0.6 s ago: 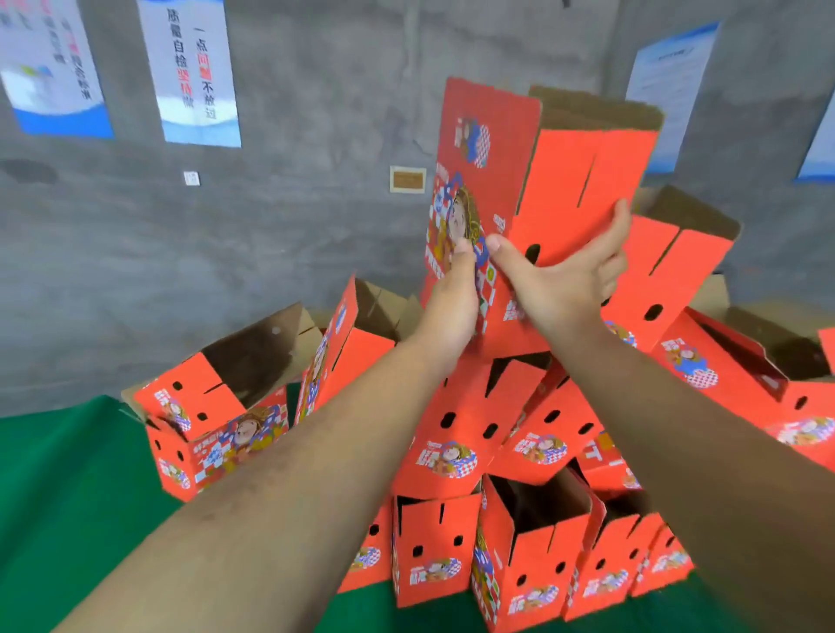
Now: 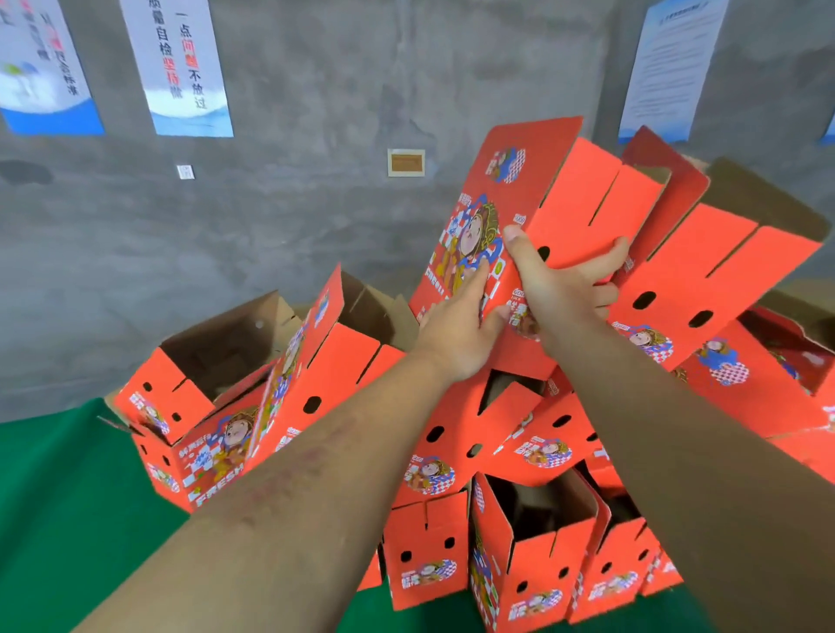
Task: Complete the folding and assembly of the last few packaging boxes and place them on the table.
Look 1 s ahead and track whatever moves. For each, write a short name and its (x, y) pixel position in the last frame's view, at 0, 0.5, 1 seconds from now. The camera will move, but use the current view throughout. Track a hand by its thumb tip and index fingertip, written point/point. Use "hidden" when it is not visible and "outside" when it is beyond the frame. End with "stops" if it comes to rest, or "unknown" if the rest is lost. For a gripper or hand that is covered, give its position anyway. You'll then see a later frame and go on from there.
red printed cardboard fruit box: (535, 235) (528, 266) (527, 278)
left hand: (506, 306)/(487, 257) (497, 342)/(494, 306) (477, 378)/(485, 334)
right hand: (511, 224)/(620, 244) (500, 284)/(586, 247) (467, 344)/(499, 308)

